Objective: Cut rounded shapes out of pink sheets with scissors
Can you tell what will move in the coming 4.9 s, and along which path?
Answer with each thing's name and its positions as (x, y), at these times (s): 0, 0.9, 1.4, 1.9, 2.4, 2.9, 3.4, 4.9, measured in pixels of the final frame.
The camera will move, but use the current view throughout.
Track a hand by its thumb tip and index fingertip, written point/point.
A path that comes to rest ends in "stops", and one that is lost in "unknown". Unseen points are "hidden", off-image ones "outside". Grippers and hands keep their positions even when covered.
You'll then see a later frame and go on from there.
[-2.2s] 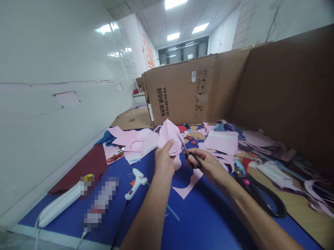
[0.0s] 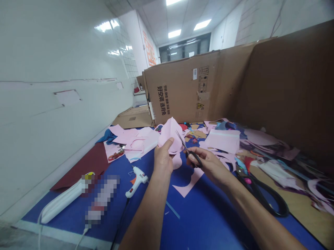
pink sheet with rounded edge: (172, 135) (173, 135) (173, 135) (172, 136) (173, 136) (174, 139) (174, 146) (176, 149)
small black-handled scissors: (188, 151) (189, 151) (189, 151) (189, 151) (190, 151) (191, 152) (194, 157) (195, 158)
left hand: (174, 138)/(169, 134) (175, 139)/(171, 135) (175, 139)/(171, 135) (176, 139)/(171, 134) (176, 139)/(171, 135) (172, 137)/(172, 135) (176, 144)/(174, 142) (181, 146)/(178, 143)
right hand: (188, 156)/(185, 155) (189, 154)/(184, 154) (189, 154)/(184, 154) (190, 155)/(186, 155) (191, 155)/(188, 156) (192, 157)/(189, 156) (194, 162)/(190, 160) (200, 161)/(190, 162)

